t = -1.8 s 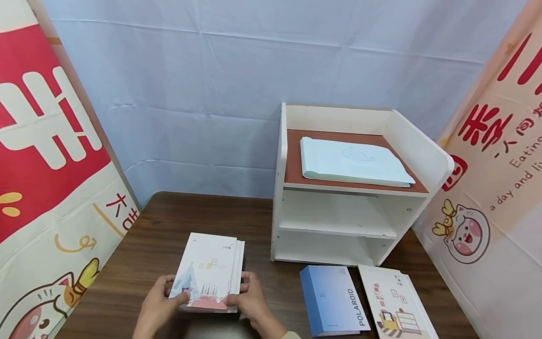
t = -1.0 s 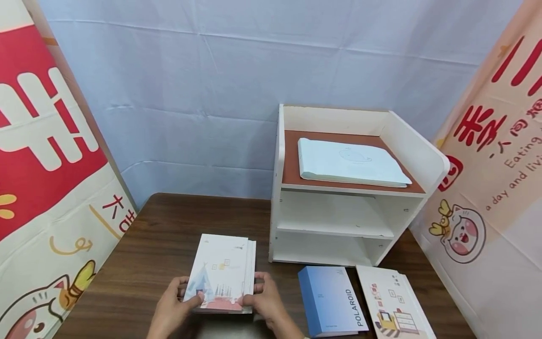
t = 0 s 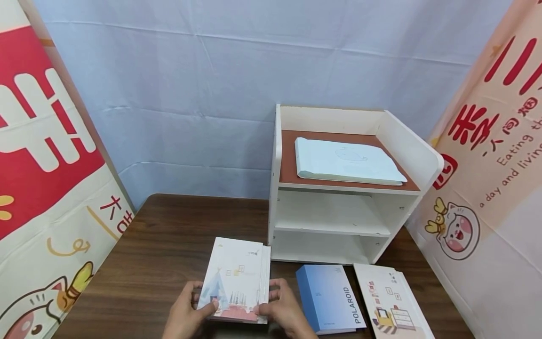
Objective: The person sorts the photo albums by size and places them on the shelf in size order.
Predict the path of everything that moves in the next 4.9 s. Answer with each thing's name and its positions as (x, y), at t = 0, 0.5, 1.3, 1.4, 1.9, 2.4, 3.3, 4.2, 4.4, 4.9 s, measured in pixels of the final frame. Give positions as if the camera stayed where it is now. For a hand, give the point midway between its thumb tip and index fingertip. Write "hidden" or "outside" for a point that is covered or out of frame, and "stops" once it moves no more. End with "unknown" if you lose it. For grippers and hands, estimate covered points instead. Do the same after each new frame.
white photo album with blue tent picture: (236, 280) (243, 279) (257, 276) (259, 276) (269, 277) (281, 275) (298, 272) (309, 265) (311, 262) (307, 250)
left hand: (217, 294) (225, 294) (240, 291) (242, 292) (251, 292) (260, 294) (278, 292) (289, 286) (290, 282) (288, 272)
right hand: (267, 296) (275, 296) (289, 292) (291, 292) (302, 291) (315, 288) (333, 288) (345, 283) (347, 280) (344, 269)

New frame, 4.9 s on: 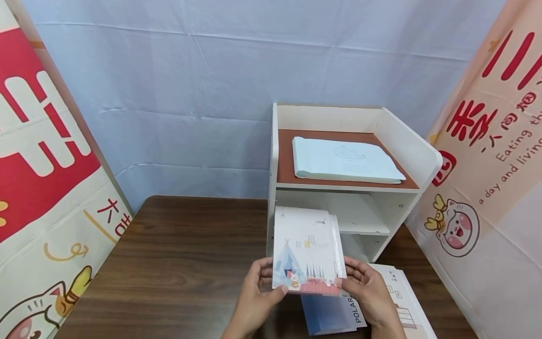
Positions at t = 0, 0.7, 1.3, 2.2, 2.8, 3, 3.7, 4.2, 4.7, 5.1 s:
white photo album with blue tent picture: (307, 250) (305, 234) (305, 223) (304, 216) stops
left hand: (287, 273) (286, 254) (286, 243) (285, 230) (285, 226) (285, 225) (285, 225) (283, 231) (289, 243) (299, 263)
right hand: (344, 269) (341, 251) (341, 242) (340, 234) (335, 234) (333, 232) (333, 232) (327, 242) (330, 252) (334, 264)

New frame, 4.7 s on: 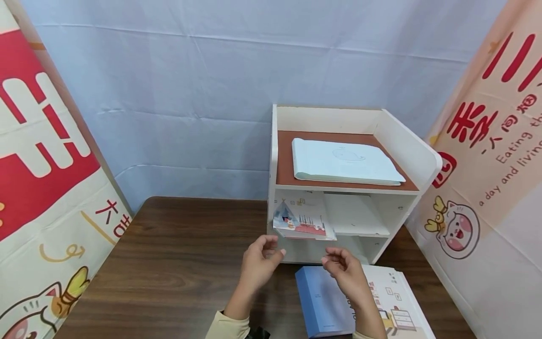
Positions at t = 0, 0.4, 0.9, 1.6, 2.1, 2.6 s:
left hand: (288, 244) (298, 265) (297, 276) (318, 287) (333, 295) (344, 302)
right hand: (330, 253) (333, 266) (334, 279) (340, 289) (349, 291) (361, 294)

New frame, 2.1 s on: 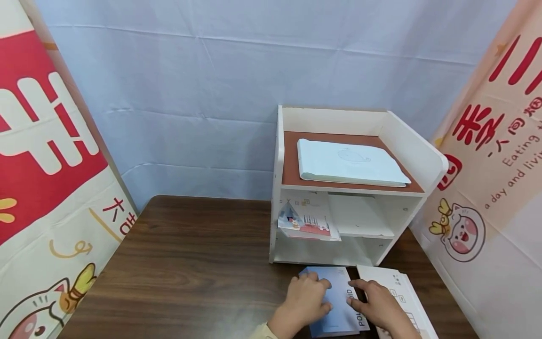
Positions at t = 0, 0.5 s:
left hand: (337, 296) (347, 303)
right hand: (353, 292) (365, 295)

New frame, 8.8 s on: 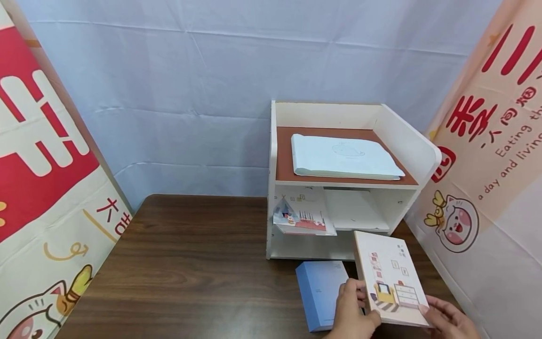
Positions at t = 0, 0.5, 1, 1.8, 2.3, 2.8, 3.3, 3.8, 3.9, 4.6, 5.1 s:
cream photo album with yellow furniture picture: (390, 279) (389, 273) (385, 266) (380, 256) (377, 251) (371, 245) (368, 234) (367, 225) (366, 223) (364, 217) (362, 214)
left hand: (380, 298) (380, 292) (377, 285) (366, 277) (361, 271) (356, 263) (354, 253) (353, 244) (352, 243) (350, 232) (349, 229)
right hand: (428, 300) (429, 293) (427, 287) (420, 286) (416, 279) (409, 269) (405, 258) (401, 248) (401, 246) (398, 234) (396, 230)

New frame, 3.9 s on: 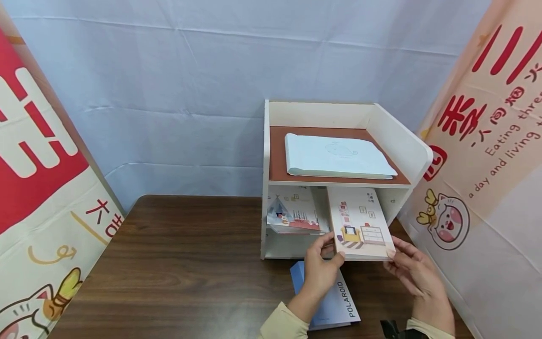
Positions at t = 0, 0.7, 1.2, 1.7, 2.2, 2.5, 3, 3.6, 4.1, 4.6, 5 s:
cream photo album with yellow furniture picture: (360, 222) (357, 216) (355, 214) stops
left hand: (346, 243) (344, 231) (343, 228) (343, 227) (343, 233) (345, 233) (346, 234) (343, 246) (340, 263) (333, 278) (323, 283)
right hand: (394, 245) (391, 233) (389, 229) (387, 229) (385, 230) (386, 230) (386, 232) (379, 246) (368, 256) (358, 271) (355, 282)

